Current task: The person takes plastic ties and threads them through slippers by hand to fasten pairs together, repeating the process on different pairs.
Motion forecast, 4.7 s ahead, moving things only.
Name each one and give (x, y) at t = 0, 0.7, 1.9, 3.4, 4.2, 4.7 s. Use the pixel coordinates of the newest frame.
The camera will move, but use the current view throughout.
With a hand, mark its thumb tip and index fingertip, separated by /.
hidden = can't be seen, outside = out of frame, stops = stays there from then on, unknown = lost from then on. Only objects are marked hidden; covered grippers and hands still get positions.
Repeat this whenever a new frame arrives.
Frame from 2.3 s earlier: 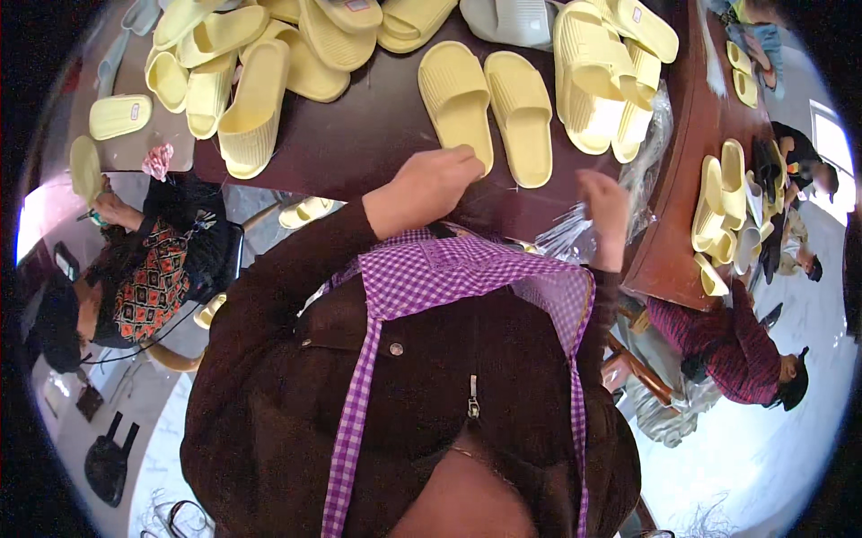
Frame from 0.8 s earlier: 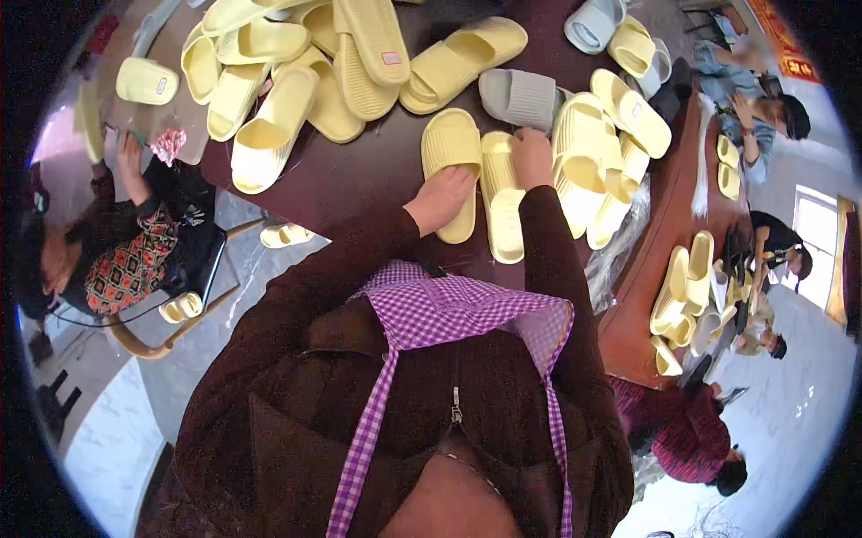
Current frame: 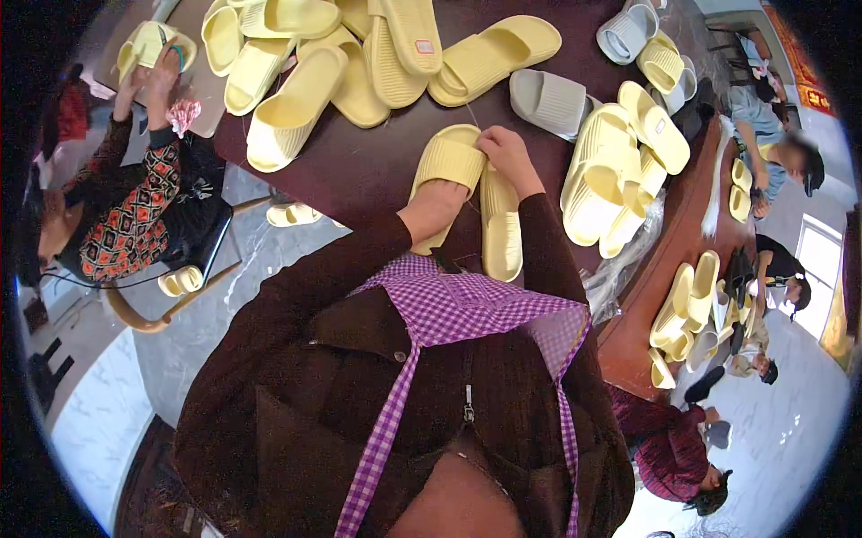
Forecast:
yellow slipper: (444, 182) (444, 180) (443, 194) (455, 219) (458, 210) (444, 217)
thin plastic tie: (473, 118) (476, 116) (526, 138) (526, 176) (527, 181) hidden
left hand: (459, 202)/(463, 191) (459, 201)/(465, 192) (498, 159)/(503, 150) (518, 172)/(520, 177) (525, 176)/(525, 180) (488, 148)/(486, 138)
right hand: (479, 140)/(480, 137) (483, 138)/(480, 136) (518, 148)/(519, 144) (534, 189)/(537, 186) (533, 184)/(534, 181) (535, 177)/(538, 172)

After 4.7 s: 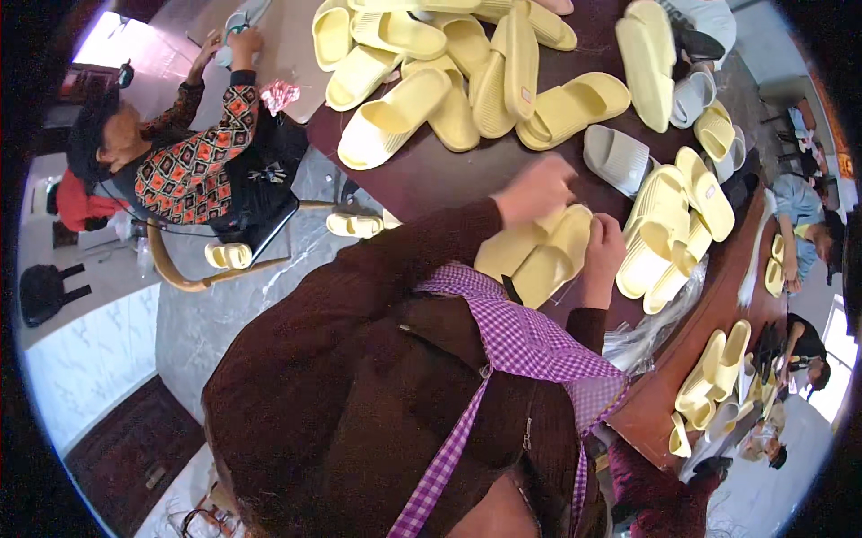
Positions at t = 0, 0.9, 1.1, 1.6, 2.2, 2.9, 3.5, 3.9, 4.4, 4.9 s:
yellow slipper: (512, 245) (512, 245) (551, 199) (599, 209) (743, 347) hidden hidden hidden hidden hidden
yellow slipper: (555, 256) (593, 223) (595, 203) hidden hidden hidden hidden hidden hidden hidden
yellow slipper: (393, 118) (522, 164) (629, 266) (605, 281) (747, 388) hidden hidden hidden hidden hidden
yellow slipper: hidden (479, 231) (556, 249) (547, 235) hidden hidden hidden hidden hidden hidden
yellow slipper: (660, 202) (660, 202) (660, 202) (660, 202) (660, 202) (646, 205) (566, 166) (569, 217) stops
yellow slipper: (645, 256) (645, 256) (645, 256) (645, 256) (645, 256) (630, 263) (583, 282) (597, 272) (593, 263) (590, 257)
thin plastic tie: hidden hidden hidden hidden hidden hidden hidden hidden (559, 361) (541, 368)
left hand: (562, 188)/(560, 180) (570, 285)/(571, 284) (579, 328)/(591, 325) (533, 256)/(540, 191) (668, 358)/(681, 340) (633, 208)/(627, 220) (541, 112)/(547, 112) (576, 148)/(577, 136) (556, 270)/(558, 262) (545, 310)/(548, 303)
right hand: (598, 223)/(601, 219) (545, 224)/(580, 214) (555, 221)/(580, 213) (573, 236)/(580, 228) (724, 418)/(731, 409) (616, 290)/(615, 283) (607, 330)/(610, 322) (677, 299)/(685, 293) (563, 365)/(567, 368) (540, 374)/(532, 373)

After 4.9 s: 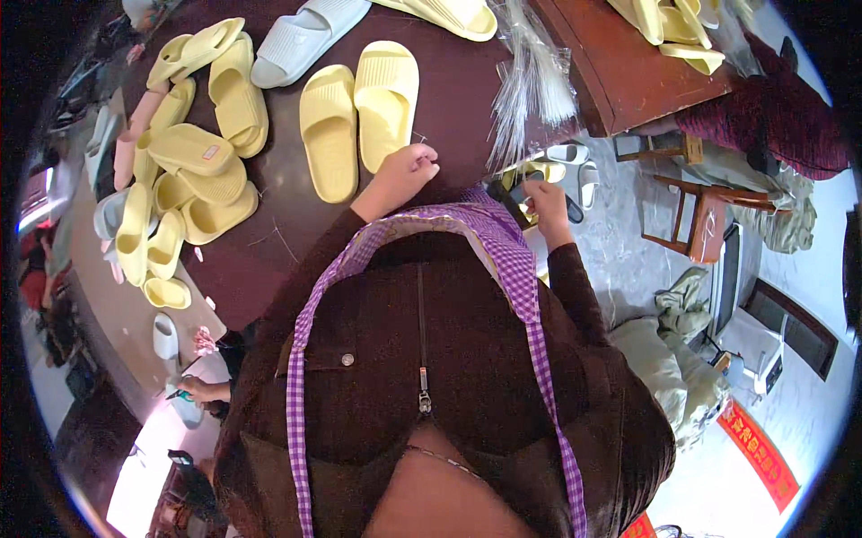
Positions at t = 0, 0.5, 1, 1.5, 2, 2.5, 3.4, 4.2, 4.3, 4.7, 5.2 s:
yellow slipper: (385, 105) (385, 105) (385, 105) (385, 105) (385, 105) (385, 105) (383, 95) (386, 98) (384, 104) (384, 110) (383, 126)
thin plastic tie: (521, 179) (507, 180) (462, 118) (290, 165) (338, 160) (372, 53) (395, 109) (419, 34) (416, 36) (414, 46) (330, 61)
left hand: (433, 167)/(430, 158) (502, 183)/(510, 174) (459, 138)/(463, 139) (269, 151)/(273, 148) (306, 130)/(312, 126) (358, 161)/(364, 157) (378, 130)/(375, 133) (396, 151)/(393, 153) (400, 157)/(397, 158) (381, 155)/(377, 153) (355, 133)/(356, 125)
right hand: (526, 183)/(523, 190) (506, 192)/(507, 203) (492, 132)/(489, 117) (522, 114)/(518, 99) (353, 159)/(350, 152) (380, 95)/(383, 101) (401, 102)/(399, 103) (415, 37)/(422, 39) (415, 43)/(420, 44) (414, 48)/(418, 50) (340, 57)/(337, 55)

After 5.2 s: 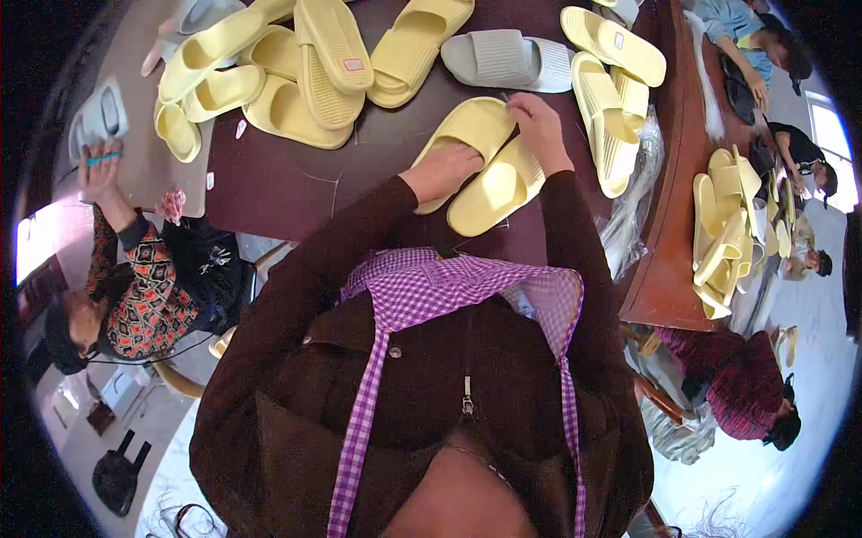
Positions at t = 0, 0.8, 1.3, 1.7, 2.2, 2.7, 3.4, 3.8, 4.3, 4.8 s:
yellow slipper: (462, 141) (459, 143) (451, 174) (453, 184) (448, 186) (447, 188) (449, 185) (449, 181) (441, 170) (438, 160)
yellow slipper: (496, 188) (492, 188) (488, 198) (487, 207) (485, 209) (485, 213) (484, 217) (484, 215) (483, 204) (478, 197)
thin plastic tie: (508, 100) (513, 116) (527, 128) (512, 137) (503, 149) (499, 149) (497, 153) (497, 148) (510, 128) hidden
left hand: (471, 172)/(477, 166) (509, 127)/(511, 118) (500, 131)/(503, 129) (501, 135)/(506, 138) (497, 140)/(500, 144) (492, 145)/(495, 146) (489, 144)/(491, 147) (492, 142)/(493, 146) (488, 138)/(492, 127) (303, 130)/(287, 127)
right hand: (518, 107)/(516, 101) (520, 119)/(518, 112) (531, 133)/(527, 126) (519, 148)/(518, 142) (512, 156)/(512, 148) unknown

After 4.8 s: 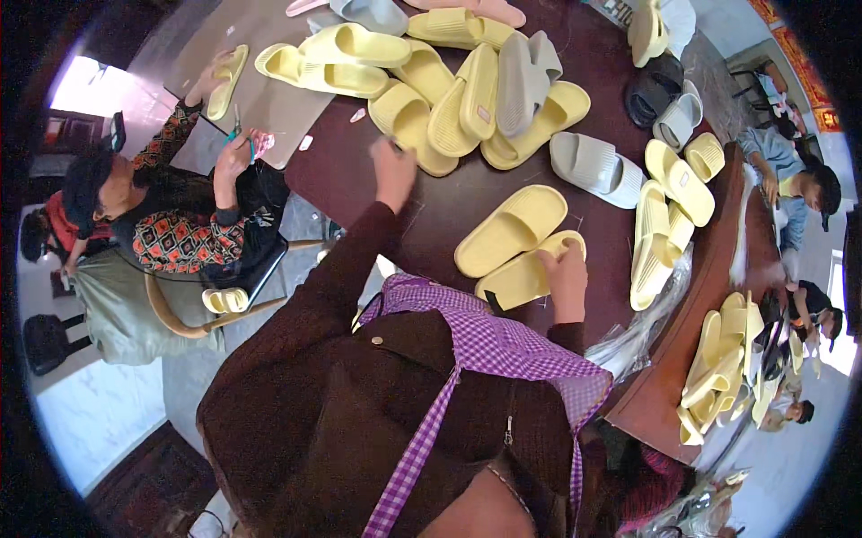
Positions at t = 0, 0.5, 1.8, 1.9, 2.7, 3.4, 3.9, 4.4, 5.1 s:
yellow slipper: (411, 128) (446, 190) (701, 295) (701, 293) (713, 296) stops
yellow slipper: (424, 71) (394, 120) (730, 288) (728, 286) (720, 252) stops
yellow slipper: (480, 90) (480, 90) (480, 90) (480, 90) (466, 101) (579, 138) (579, 197) (528, 194) (361, 107)
yellow slipper: (451, 124) (451, 124) (451, 124) (451, 124) (446, 148) (511, 187) (545, 248) (527, 268) (436, 273)
left hand: (409, 148)/(397, 138) (416, 186)/(414, 155) (580, 312)/(572, 310) (566, 307)/(559, 306) (410, 158)/(414, 153) (472, 237)/(478, 226) (518, 280)/(522, 270) (501, 160)/(504, 163) (283, 93)/(292, 88)
right hand: (544, 251)/(564, 244) (561, 263)/(573, 238) (683, 327)/(703, 327) (667, 317)/(689, 311) (703, 311)/(712, 312) (502, 210)/(505, 188) (530, 272)/(538, 257) (534, 306)/(542, 284) (499, 294)/(502, 280)

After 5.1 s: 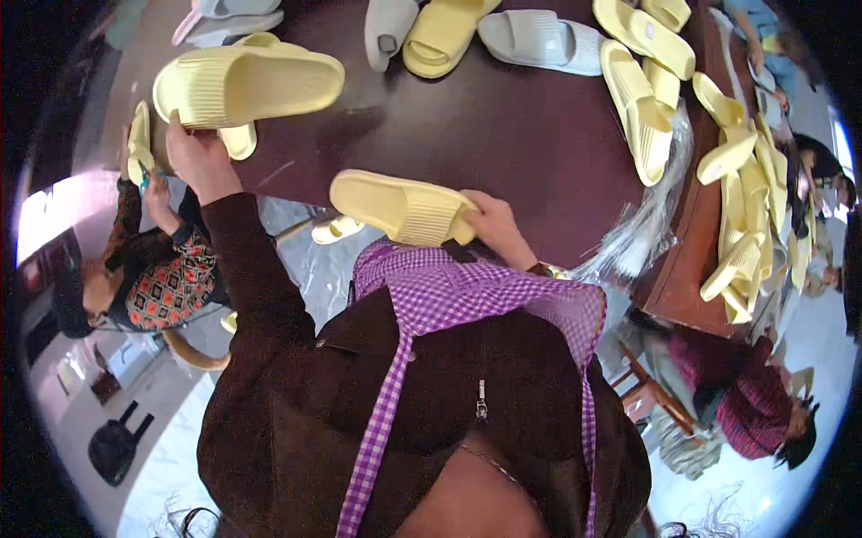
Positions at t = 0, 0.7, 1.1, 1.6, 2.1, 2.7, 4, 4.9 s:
yellow slipper: (248, 86) (257, 137) (462, 111) (469, 115) stops
yellow slipper: (404, 207) (488, 176) (540, 151) stops
thin plastic tie: hidden hidden hidden (579, 276) (584, 283) (648, 266) (550, 151) (500, 204)
left hand: (174, 118)/(182, 108) (184, 144)/(191, 131) (449, 59)/(444, 48) (472, 152)/(476, 137) (493, 176)/(499, 166) (626, 258)/(637, 253) (536, 151)/(538, 154) (479, 215)/(476, 210)
right hand: (482, 205)/(481, 189) (554, 152)/(546, 138) (649, 143)/(656, 131) (585, 285)/(587, 285) (590, 293)/(585, 291) (660, 287)/(661, 284) (608, 215)/(611, 207) (516, 196)/(518, 207)

